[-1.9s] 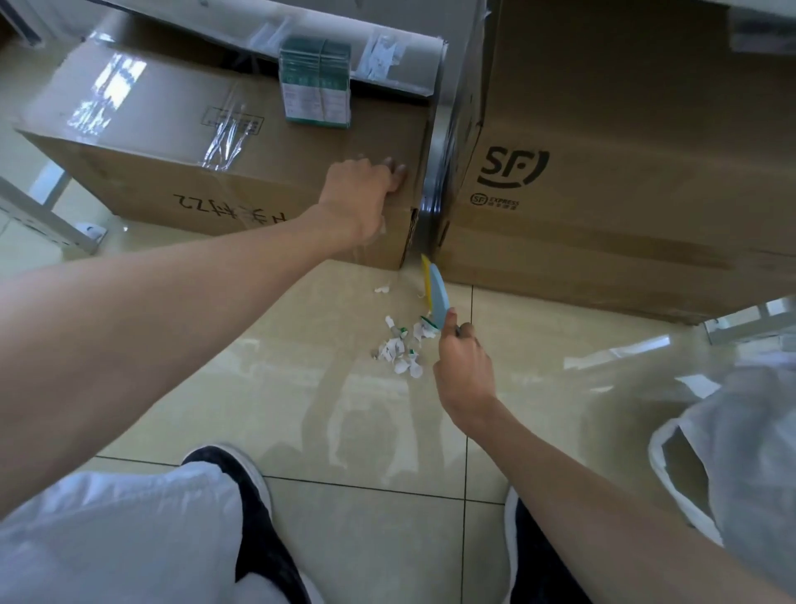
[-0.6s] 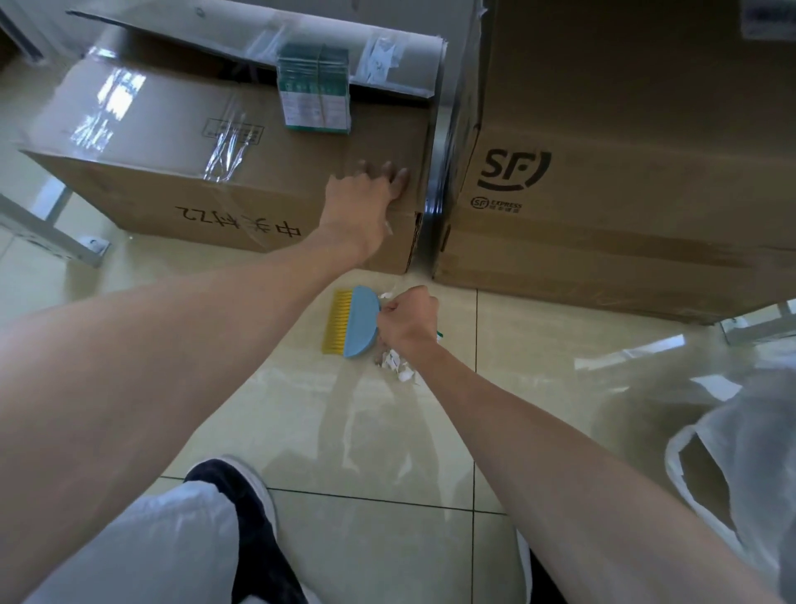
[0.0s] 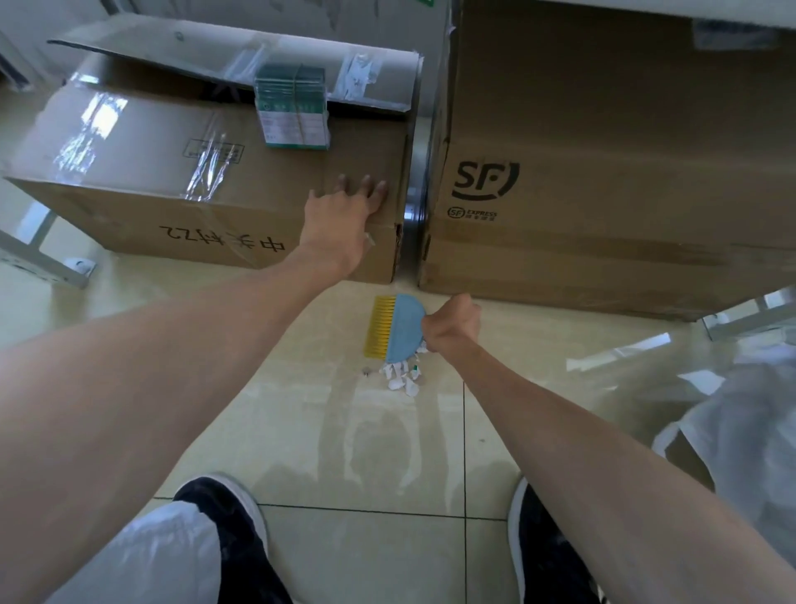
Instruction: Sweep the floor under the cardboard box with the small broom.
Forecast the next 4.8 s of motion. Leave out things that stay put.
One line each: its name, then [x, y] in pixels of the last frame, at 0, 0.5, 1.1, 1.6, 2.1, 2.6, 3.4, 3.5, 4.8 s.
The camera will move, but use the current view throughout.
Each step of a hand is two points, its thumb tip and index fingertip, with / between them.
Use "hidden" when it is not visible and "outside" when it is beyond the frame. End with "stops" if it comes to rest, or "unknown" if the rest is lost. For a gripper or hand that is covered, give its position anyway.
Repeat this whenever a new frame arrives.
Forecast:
small blue broom with yellow bristles: [400, 328] [435, 336] [455, 342] [466, 341] [491, 347] [493, 323] [378, 385] [387, 382] [511, 379]
left hand: [366, 229]/[382, 172] [371, 226]/[382, 157] [586, 226]/[622, 92] [614, 213]/[677, 86] [614, 213]/[672, 94] [611, 215]/[668, 97] [612, 213]/[668, 96] [613, 212]/[669, 95] [617, 212]/[674, 93]
right hand: [428, 322]/[439, 316] [471, 338]/[472, 332] [491, 338]/[496, 332] [508, 338]/[514, 332] [534, 344]/[538, 339] [525, 298]/[536, 297] [410, 365]/[414, 350] [422, 363]/[426, 350] [552, 362]/[562, 356]

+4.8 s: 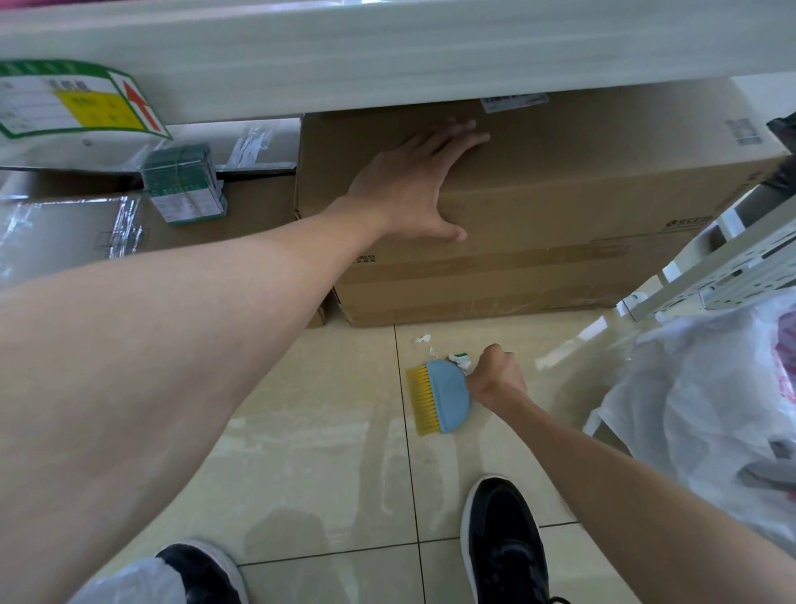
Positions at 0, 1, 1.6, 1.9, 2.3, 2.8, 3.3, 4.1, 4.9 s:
small blue broom with yellow bristles: [442, 396] [434, 358] [488, 369] [503, 367] [464, 380] [500, 391] [515, 376] [608, 331] [680, 289]
left hand: [465, 236]/[482, 130] [465, 232]/[482, 130] [470, 237]/[487, 130] [472, 236]/[490, 131] [476, 235]/[493, 129] [475, 235]/[492, 129] [472, 235]/[492, 126] [710, 213]/[776, 127] [710, 207]/[768, 131]
right hand: [474, 374]/[485, 365] [464, 347]/[472, 345] [523, 373]/[525, 372] [545, 373]/[547, 379] [505, 376]/[509, 390] [530, 372]/[540, 370] [554, 362]/[564, 367] [645, 333]/[643, 338] [699, 303]/[698, 303]

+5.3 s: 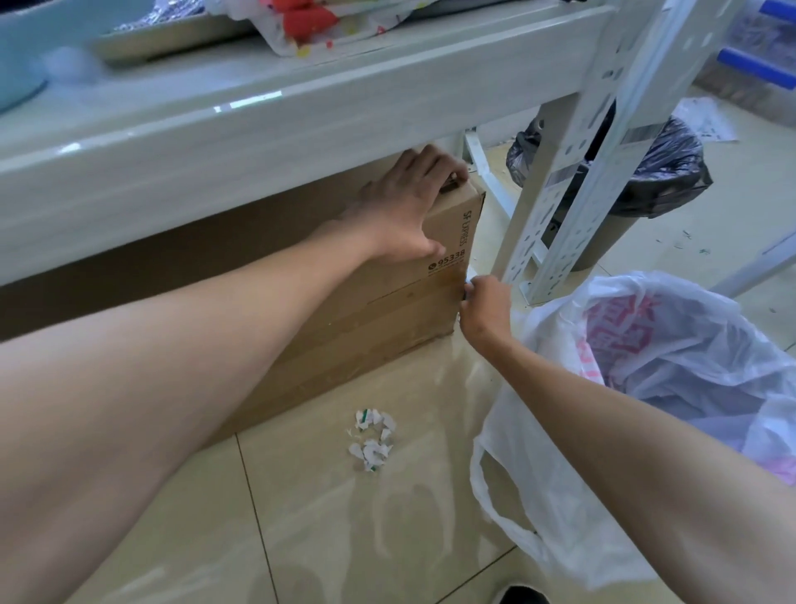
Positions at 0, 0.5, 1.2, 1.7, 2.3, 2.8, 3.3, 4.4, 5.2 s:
small blue broom with yellow bristles: [468, 288] [459, 317] [469, 341] [463, 304] [465, 336] [467, 297] [460, 314] [462, 312] [476, 334]
right hand: [479, 299]/[477, 305] [475, 336]/[467, 335] [486, 361]/[485, 347] [484, 320]/[470, 319] [481, 367]/[477, 362] [481, 312]/[471, 320] [475, 338]/[466, 335] [477, 331]/[466, 329] [492, 355]/[495, 358]

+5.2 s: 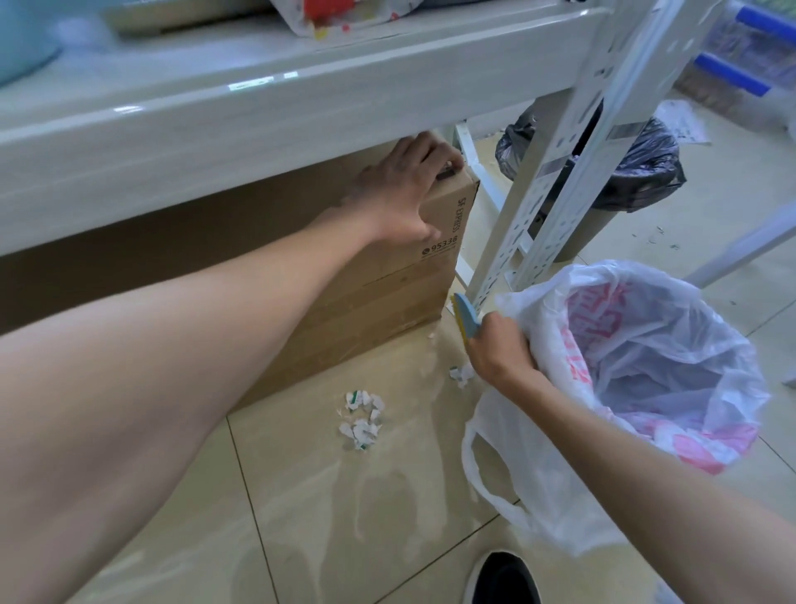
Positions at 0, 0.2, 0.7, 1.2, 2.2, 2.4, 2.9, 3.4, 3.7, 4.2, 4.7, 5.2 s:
small blue broom with yellow bristles: [465, 318] [473, 326] [410, 381] [406, 383] [462, 340] [421, 333] [357, 381] [348, 387] [342, 390] [355, 359] [323, 406] [325, 415]
left hand: [439, 234]/[452, 164] [440, 232]/[453, 165] [436, 236]/[452, 167] [404, 256]/[437, 163] [349, 260]/[370, 177] stops
right hand: [480, 338]/[483, 340] [483, 350]/[481, 348] [386, 405]/[385, 396] [434, 365]/[433, 365] [472, 326]/[472, 321] [428, 346]/[426, 345] [379, 403]/[378, 408] [431, 399]/[427, 410] [342, 415]/[341, 419] [373, 370]/[372, 375] [343, 436]/[334, 429] [345, 430]/[352, 432]

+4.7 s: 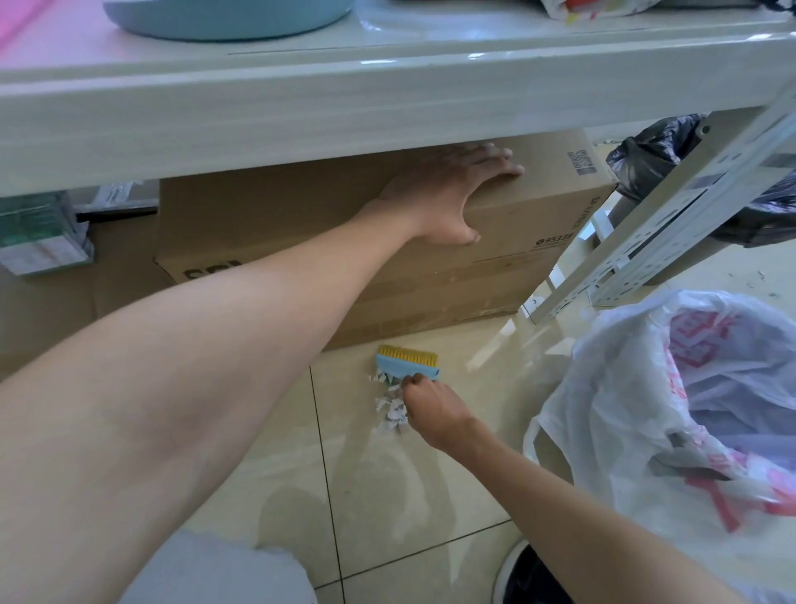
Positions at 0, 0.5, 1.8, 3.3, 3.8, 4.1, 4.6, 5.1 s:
small blue broom with yellow bristles: [407, 365] [409, 372] [417, 371] [413, 388] [442, 365] [450, 362] [480, 369] [523, 321]
left hand: [479, 234]/[519, 161] [477, 234]/[517, 162] [478, 235]/[518, 163] [479, 234]/[518, 161] [478, 235]/[519, 162] [479, 234]/[519, 162] [476, 240]/[518, 163] [461, 274]/[476, 183]
right hand: [422, 396]/[411, 388] [426, 390]/[429, 394] [438, 384]/[435, 380] [433, 387]/[453, 406] [467, 369]/[466, 372] [478, 369]/[480, 367] [515, 376]/[514, 367] [575, 334]/[575, 324]

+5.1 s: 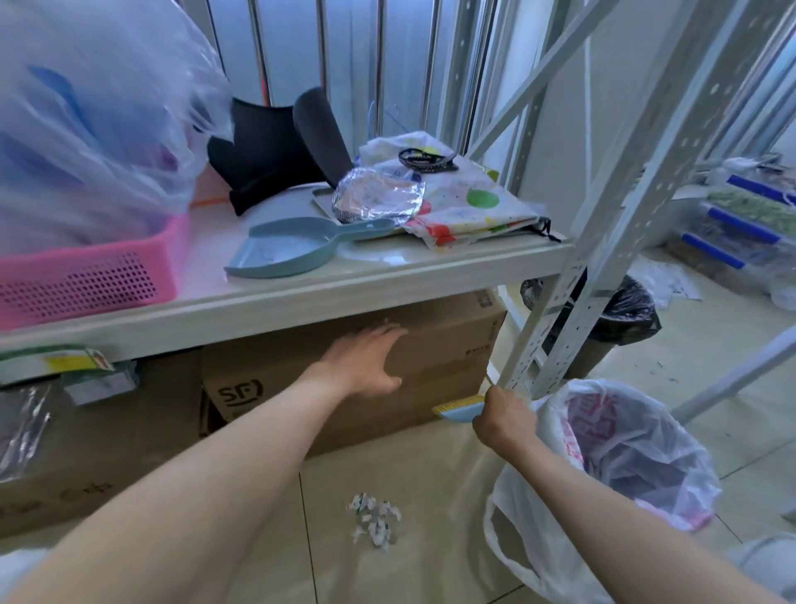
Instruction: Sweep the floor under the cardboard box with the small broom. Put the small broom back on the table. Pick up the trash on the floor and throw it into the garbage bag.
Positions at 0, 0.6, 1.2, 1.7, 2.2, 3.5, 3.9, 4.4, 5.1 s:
small blue broom with yellow bristles: [461, 410] [520, 320] [507, 173] [460, 185] [459, 187] [459, 187] [459, 187] [459, 187] hidden
bin lined with a white and pink garbage bag: [616, 467] [616, 467] [616, 467] [616, 467] [616, 467] [583, 467] [530, 454] [548, 451] [548, 451]
left hand: [404, 376]/[409, 321] [389, 360]/[383, 294] [369, 237]/[365, 167] [393, 211]/[380, 160] [421, 217]/[413, 161] [555, 447]/[535, 441] [492, 428]/[475, 413] [355, 508]/[355, 459] [363, 516]/[367, 506]
right hand: [488, 413]/[489, 406] [570, 313]/[571, 312] [560, 178]/[564, 177] [484, 194]/[494, 189] [541, 203]/[545, 207] [653, 461]/[661, 459] [602, 442]/[612, 442] [411, 455]/[410, 445] [381, 515]/[383, 505]

